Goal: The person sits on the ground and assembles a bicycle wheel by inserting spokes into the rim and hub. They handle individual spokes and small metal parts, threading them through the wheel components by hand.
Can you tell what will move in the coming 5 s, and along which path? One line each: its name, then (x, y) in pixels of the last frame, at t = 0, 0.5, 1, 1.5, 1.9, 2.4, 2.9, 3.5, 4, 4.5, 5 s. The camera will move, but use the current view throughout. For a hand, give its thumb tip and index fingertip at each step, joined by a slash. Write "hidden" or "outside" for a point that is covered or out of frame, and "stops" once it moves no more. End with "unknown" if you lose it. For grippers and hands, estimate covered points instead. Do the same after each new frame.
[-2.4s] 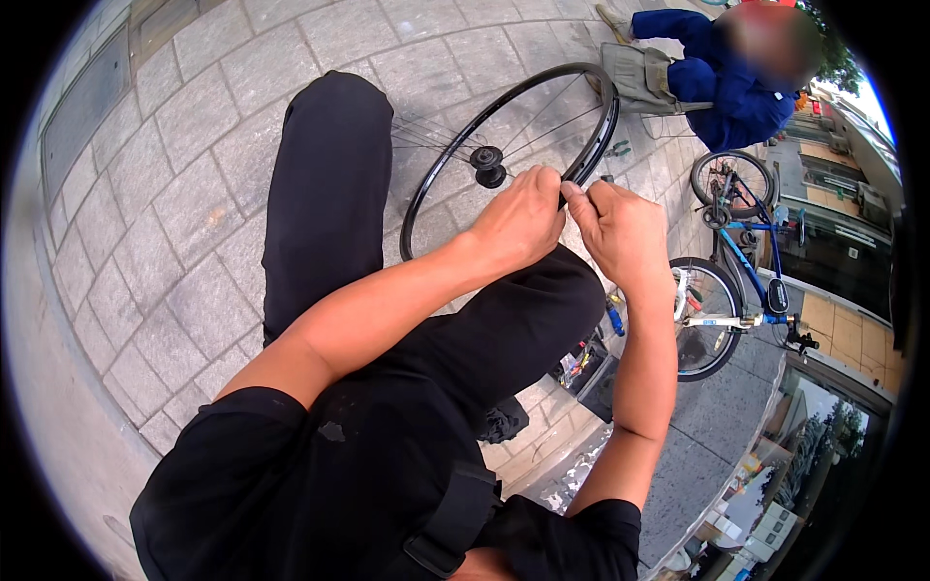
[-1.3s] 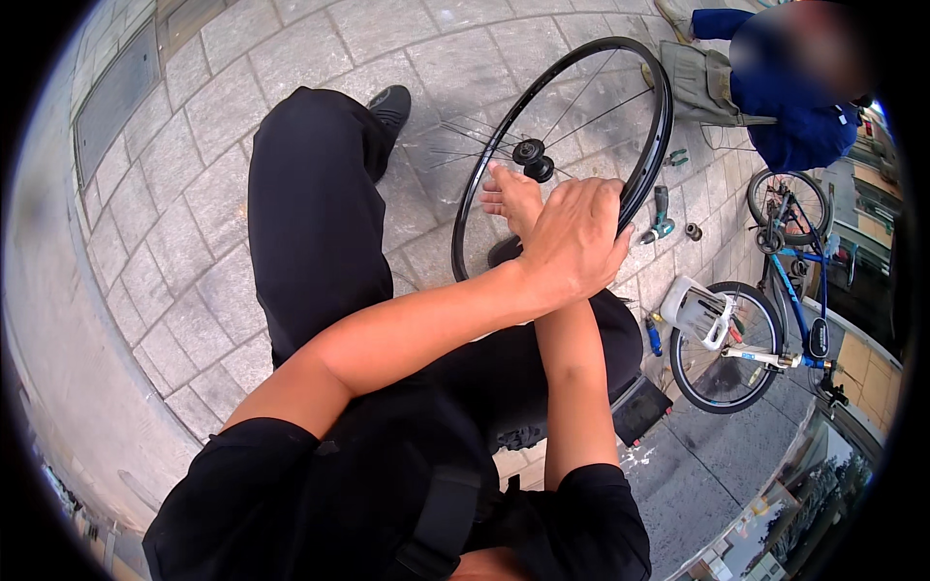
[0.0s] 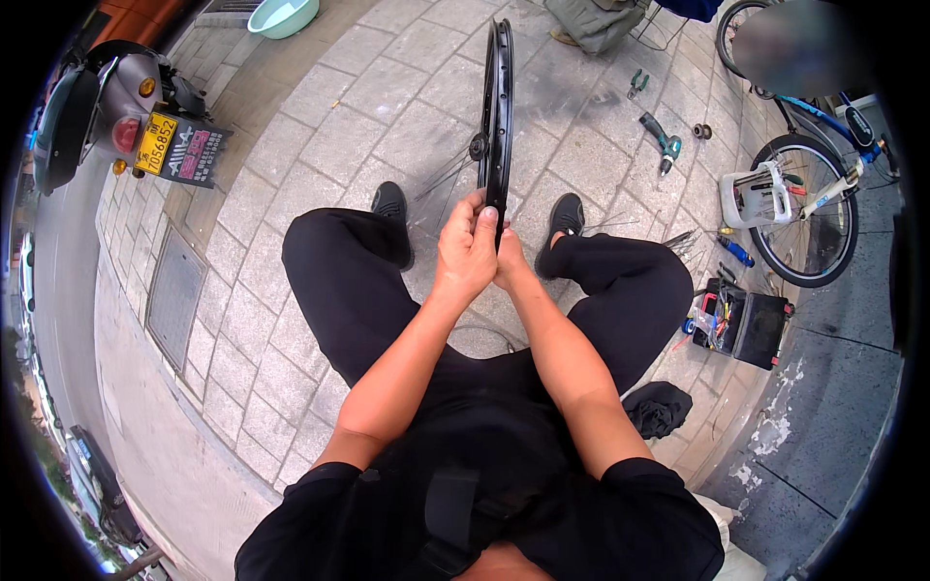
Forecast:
black bicycle wheel with hub and spokes: (496, 142) (495, 177) (491, 178) (491, 182) (489, 183) (487, 184) (485, 186) (485, 182) (488, 170) (485, 159) (506, 139)
left hand: (489, 211)/(483, 192) (499, 213)/(496, 182) (492, 231)/(483, 199) (484, 240)/(481, 219) (471, 229)/(478, 220) (463, 224)/(477, 219) (463, 224)/(479, 221) (471, 232)/(484, 230) (499, 263)/(480, 235) (493, 262)/(477, 235) (462, 182)/(448, 167)
right hand: (478, 219)/(470, 220) (508, 184)/(497, 181) (486, 192)/(476, 193) (482, 204)/(474, 198) (478, 202)/(473, 203) (473, 199)/(468, 199) (472, 204)/(466, 203) (472, 207)/(470, 213) (475, 231)/(464, 221) (534, 203)/(523, 207) (645, 260)/(643, 263)

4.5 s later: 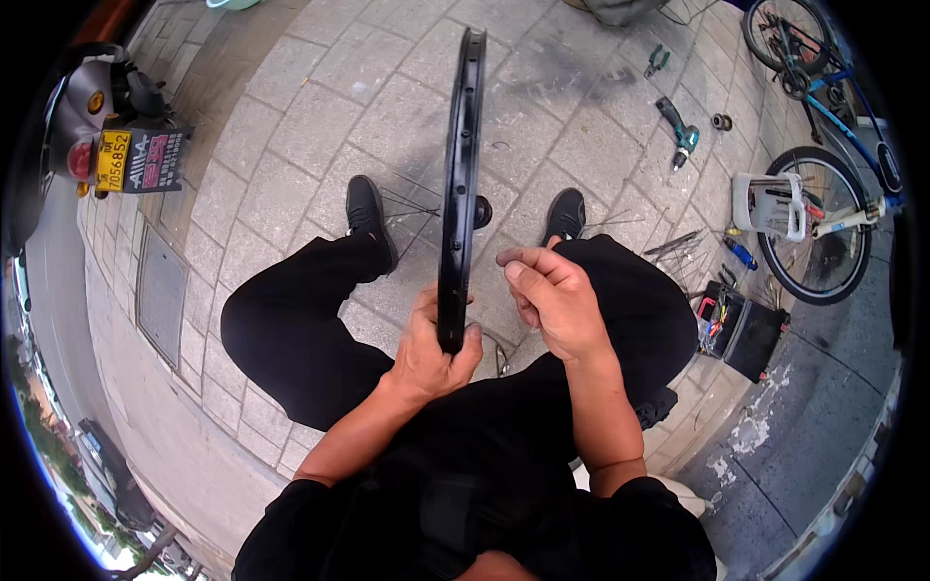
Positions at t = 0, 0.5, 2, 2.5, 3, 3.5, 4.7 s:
black bicycle wheel with hub and spokes: (464, 196) (490, 164) (527, 209) (493, 247) stops
small metal spoke nipple: hidden hidden (671, 234) (555, 289) (559, 289) hidden hidden
left hand: (474, 327)/(454, 299) (431, 253)/(414, 225) (534, 271)/(517, 251) (561, 287)/(534, 272) (568, 287)/(541, 272) (570, 287)/(543, 275) (577, 287)/(555, 276)
right hand: (523, 260)/(510, 261) (645, 258)/(642, 260) (677, 249)/(678, 234) (568, 301)/(566, 286) (573, 298)/(570, 284) (570, 297)/(570, 290) (577, 297)/(595, 289)

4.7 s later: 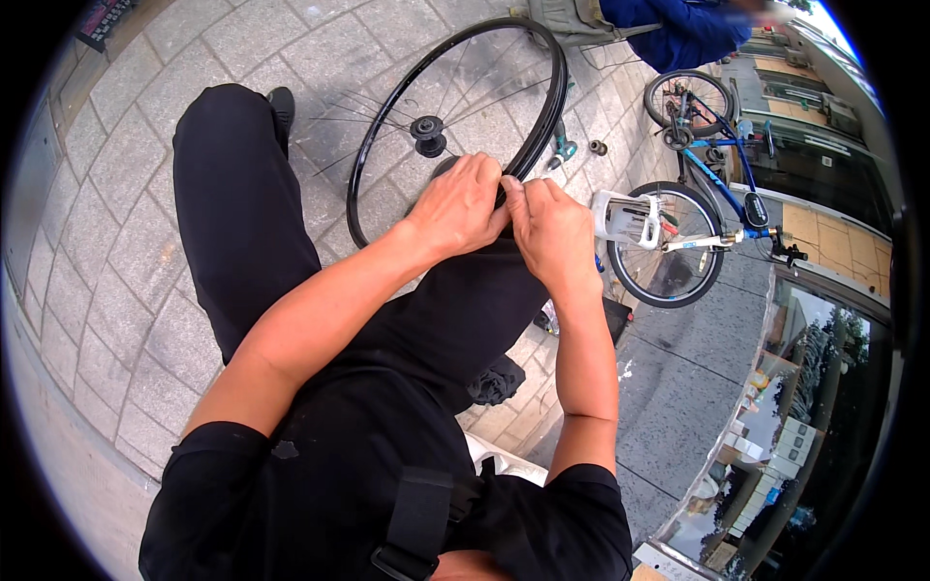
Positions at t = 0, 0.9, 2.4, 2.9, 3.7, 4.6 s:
left hand: (501, 198)/(490, 180) (499, 199)/(488, 179) (492, 179)/(486, 144) (533, 193)/(520, 159) (527, 175)/(511, 137) (465, 155)/(463, 160)
right hand: (512, 195)/(526, 193) (511, 198)/(521, 193) (464, 175)/(461, 175) (409, 170)/(407, 177) (390, 169)/(386, 182) (410, 156)/(401, 157)

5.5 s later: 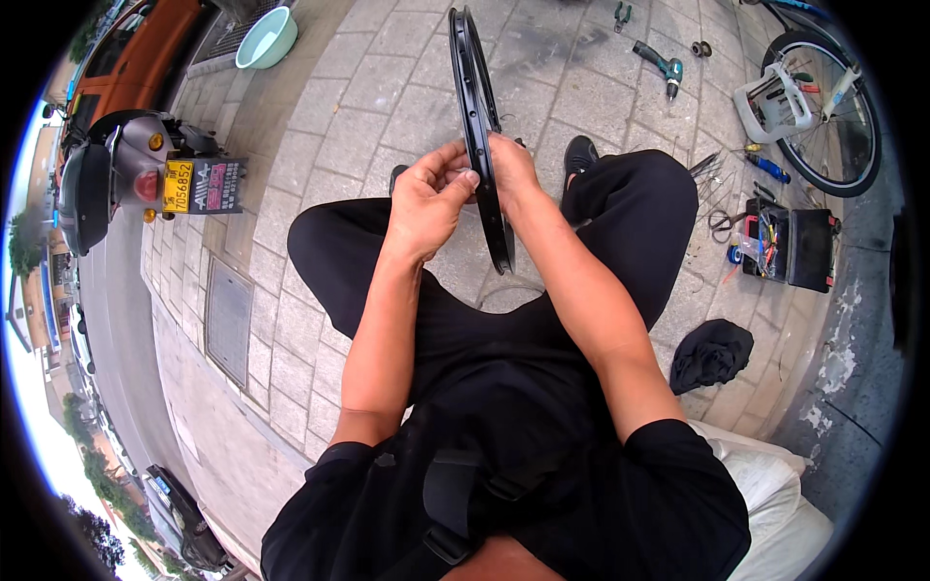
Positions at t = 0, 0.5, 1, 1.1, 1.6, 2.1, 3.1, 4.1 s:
black bicycle wheel with hub and spokes: (481, 139) (469, 137) (468, 135) (467, 135) (463, 132) (458, 119) (464, 89) (469, 79)
left hand: (473, 175)/(469, 147) (454, 156)/(449, 133) (453, 150)/(448, 128) (452, 149)/(447, 127) (485, 176)/(456, 140) (439, 150)/(430, 133) (380, 66)/(390, 59) (438, 88)/(432, 84)
right hand: (475, 142)/(462, 140) (461, 147)/(453, 139) (462, 146)/(454, 139) (461, 146)/(453, 139) (458, 147)/(448, 142) (438, 134)/(424, 137) (643, 218)/(646, 219) (657, 174)/(656, 177)

